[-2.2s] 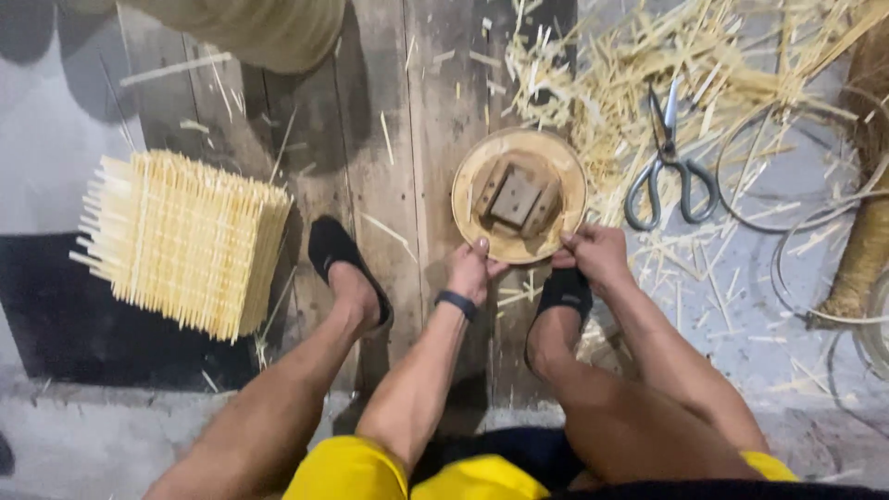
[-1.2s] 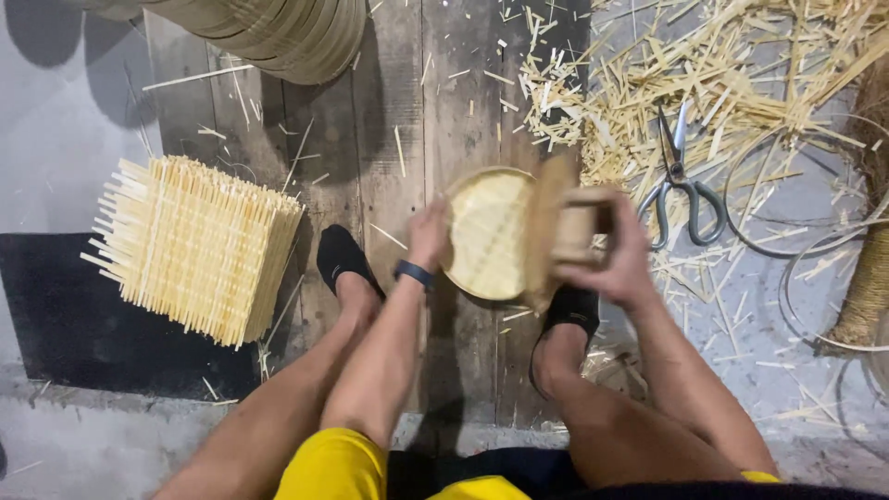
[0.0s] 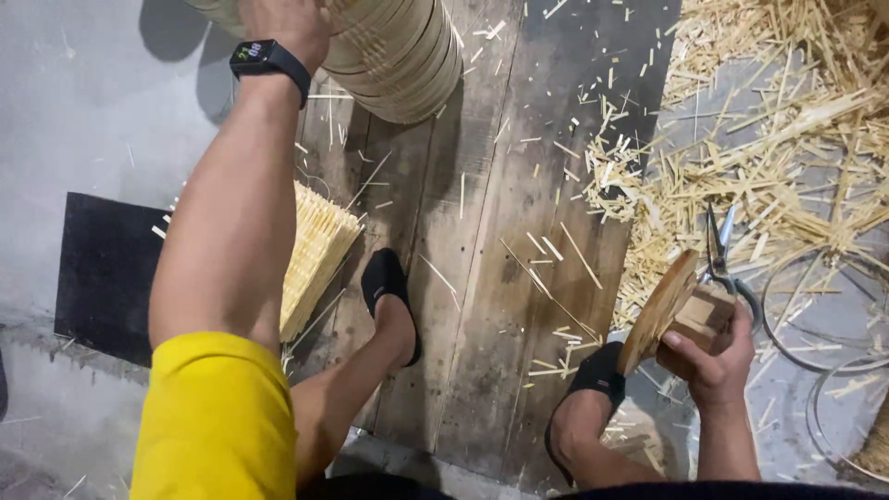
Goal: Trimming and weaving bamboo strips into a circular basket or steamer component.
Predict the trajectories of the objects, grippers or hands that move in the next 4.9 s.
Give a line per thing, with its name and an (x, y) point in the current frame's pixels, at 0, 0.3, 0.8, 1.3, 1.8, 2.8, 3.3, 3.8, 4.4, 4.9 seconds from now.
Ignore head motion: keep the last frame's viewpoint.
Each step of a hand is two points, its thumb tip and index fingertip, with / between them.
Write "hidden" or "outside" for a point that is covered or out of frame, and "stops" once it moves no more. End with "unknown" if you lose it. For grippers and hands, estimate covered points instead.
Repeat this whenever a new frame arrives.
round wooden mold with block handle: (674, 315) (671, 319) (613, 289) (562, 263) (563, 257) hidden hidden hidden hidden hidden
round woven bamboo tray: (460, 172) (416, 123) (311, 9) (311, 9) (311, 9) (311, 9) (311, 9) (311, 9) hidden hidden
woven bamboo mat: (289, 250) (289, 250) (289, 250) (289, 250) (245, 236) (569, 260) stops
thin bamboo hoop: (829, 310) (829, 310) (829, 310) (829, 310) (829, 310) (829, 310) (873, 318) (778, 263) (613, 399) (593, 370)
left hand: (322, 10)/(317, 1) (331, 22)/(322, 6) (473, 186)/(474, 160) (400, 241)/(393, 204) (291, 254)/(284, 250) (496, 254)/(488, 248) (480, 242)/(449, 221) (608, 266)/(623, 258) (565, 255)/(587, 283) (557, 223)/(587, 284)
right hand: (674, 335)/(709, 294) (669, 337)/(709, 297) (655, 295)/(628, 275) (611, 299)/(593, 303) (619, 300)/(599, 310) (622, 279)/(632, 269) (797, 369)/(806, 365) (770, 363)/(771, 355) (604, 306)/(602, 287) (594, 274)/(605, 255)

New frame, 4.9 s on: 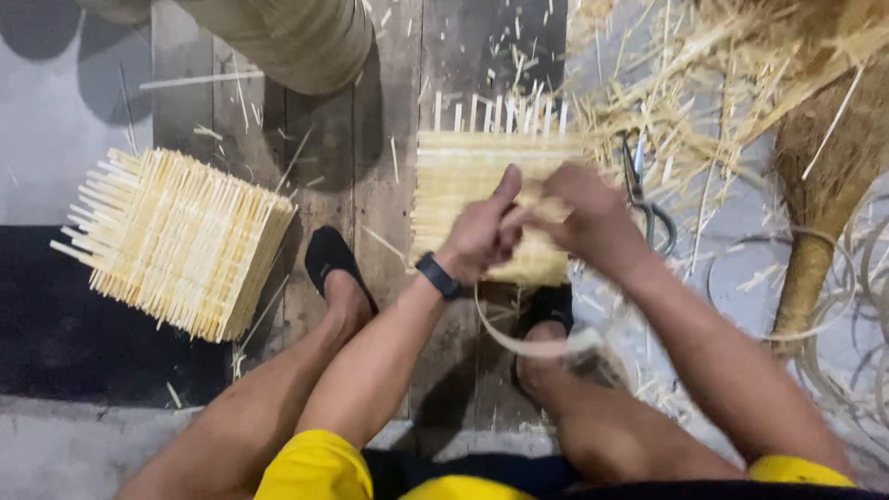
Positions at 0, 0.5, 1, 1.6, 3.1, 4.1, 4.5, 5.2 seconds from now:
round wooden mold with block handle: hidden hidden hidden hidden hidden hidden (521, 214) (494, 221)
woven bamboo mat: (493, 197) (493, 197) (493, 197) (493, 197) (511, 215) (502, 224) (523, 221) (507, 218)
thin bamboo hoop: (549, 282) (544, 251) (502, 210) (499, 220) (508, 221) (501, 225) hidden hidden
large metal scissors: (638, 199) (638, 199) (638, 199) (638, 199) (638, 199) (638, 199) (638, 199) (631, 231)
left hand: (490, 166)/(526, 222) (469, 171)/(473, 197) (425, 192)/(420, 194) (432, 210)/(426, 206) (497, 165)/(499, 154) (481, 158)/(477, 157) (512, 211)/(495, 186) (524, 234)/(456, 197)
right hand: (532, 207)/(539, 187) (640, 181)/(619, 212) (578, 209)/(585, 203) (562, 215)/(568, 210) (464, 280)/(470, 238) (559, 155)/(548, 157) (751, 293)/(757, 292) (614, 261)/(629, 257)

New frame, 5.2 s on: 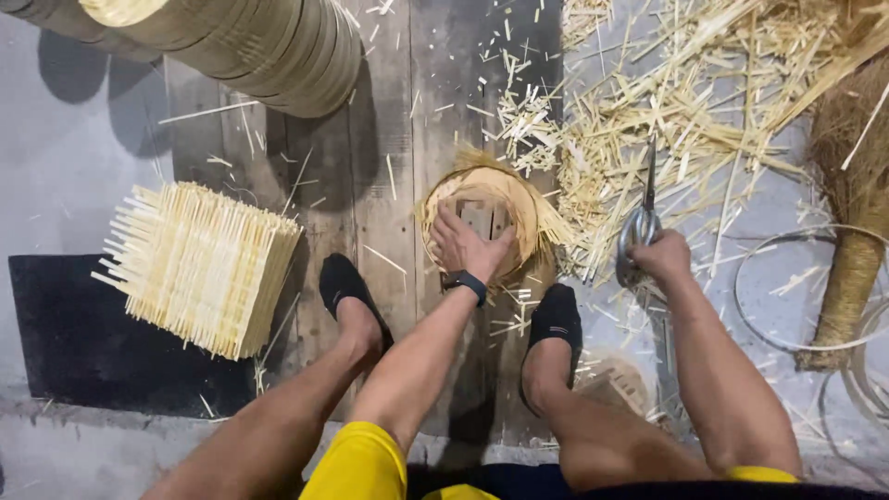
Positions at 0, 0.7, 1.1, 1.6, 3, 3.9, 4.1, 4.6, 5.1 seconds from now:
round wooden mold with block handle: (483, 219) (493, 222) (497, 231) (495, 238) (496, 244) (494, 239) (489, 234) (492, 237) (494, 241)
woven bamboo mat: (489, 217) (499, 222) (498, 235) (495, 243) (493, 244) (491, 239) (488, 233) (491, 237) (493, 241)
large metal scissors: (645, 215) (581, 218) (581, 216) (574, 217) (553, 208) (559, 214) (573, 212) (561, 210) (562, 200)
left hand: (513, 231)/(441, 199) (517, 251)/(465, 193) (507, 266)/(482, 193) (491, 278)/(501, 201) (528, 267)/(508, 209) (500, 278)/(489, 203) (521, 265)/(488, 197) (512, 257)/(479, 193) (497, 275)/(514, 209)
right hand: (631, 249)/(650, 242) (595, 248)/(617, 234) (604, 237)/(624, 222) (605, 235)/(619, 224) (568, 237)/(603, 214) (593, 239)/(610, 215) (589, 233)/(612, 213) (573, 231)/(599, 204) (594, 215)/(606, 209)

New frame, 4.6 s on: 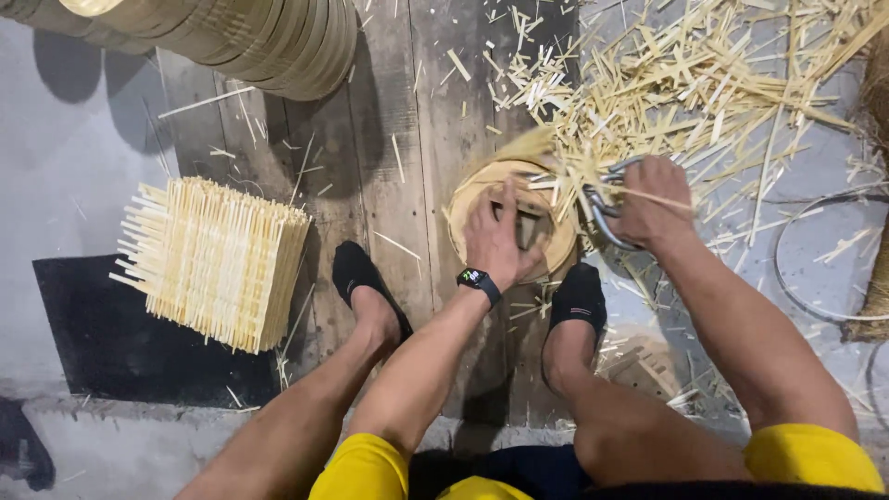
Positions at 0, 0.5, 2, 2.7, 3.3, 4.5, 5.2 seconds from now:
round wooden mold with block handle: (515, 219) (517, 224) (528, 238) (528, 238) (527, 226) (634, 224) (670, 232)
woven bamboo mat: (514, 219) (516, 224) (530, 236) (531, 238) (528, 228) (488, 230) (480, 101)
thin bamboo hoop: hidden hidden (530, 236) (531, 238) (528, 228) (488, 229) (481, 101)
large metal scissors: (590, 187) (592, 176) (707, 178) stops
left hand: (537, 241)/(501, 175) (521, 260)/(539, 190) (525, 171)/(508, 171) (475, 229)/(468, 225) (492, 261)/(500, 256) (420, 205)/(429, 211) (452, 189)/(471, 168)
right hand: (603, 210)/(633, 179) (627, 191)/(640, 184) (579, 211)/(588, 217) (593, 240)/(595, 244) (577, 252)/(577, 263) (648, 261)/(672, 192) (672, 259)/(701, 217)

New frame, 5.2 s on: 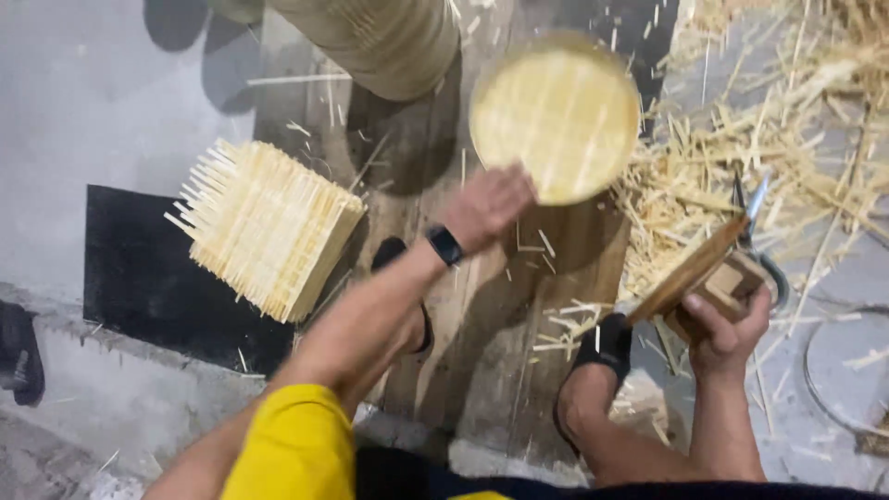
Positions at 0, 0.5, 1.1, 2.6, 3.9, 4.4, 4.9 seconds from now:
round wooden mold with block handle: (703, 275) (683, 282) (624, 260) (544, 235) hidden hidden hidden
woven bamboo mat: (556, 122) outside outside hidden hidden hidden hidden
thin bamboo hoop: (556, 122) outside outside hidden hidden hidden hidden
woven bamboo mat: (263, 226) (263, 226) (263, 226) (322, 152) (546, 237) (557, 238) (557, 238)
thin bamboo hoop: (858, 372) (858, 372) (858, 372) (858, 372) outside (781, 364) (594, 356)
left hand: (506, 196)/(529, 180) outside (503, 155)/(493, 126) (311, 190)/(309, 204) (496, 236)/(457, 204) (585, 222)/(588, 199) (538, 243)/(551, 269)
right hand: (700, 301)/(731, 269) (674, 302)/(715, 275) (668, 284)/(646, 248) (639, 264)/(621, 267) (849, 390)/(852, 391) (715, 335)/(710, 339) (589, 284)/(595, 272)

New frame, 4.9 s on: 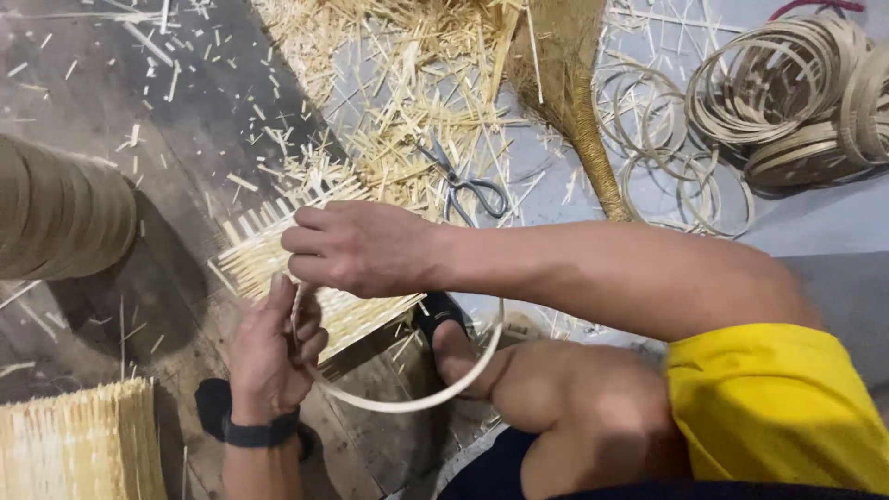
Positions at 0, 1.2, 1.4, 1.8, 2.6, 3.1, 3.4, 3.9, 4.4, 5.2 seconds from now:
thin bamboo hoop: (399, 326) (287, 320) (252, 290) (298, 277) (310, 276) (320, 282) (309, 292) (297, 258) (313, 265) hidden
left hand: (274, 276)/(304, 288) (241, 275)/(254, 294) (202, 287)/(226, 280) (267, 294)/(256, 287) (282, 300)/(272, 299) (286, 301)/(276, 299) (270, 270)/(258, 260) (284, 218)/(288, 218) (295, 214)/(290, 238) (317, 330)/(318, 315)
right hand: (324, 276)/(318, 264) (375, 194)/(384, 221) (367, 220)/(366, 211) (378, 232)/(378, 221) (375, 236)/(381, 227) (383, 234)/(387, 229) (357, 275)/(358, 235) (326, 341)/(305, 299) (319, 206)/(332, 218) (467, 223)/(488, 197)

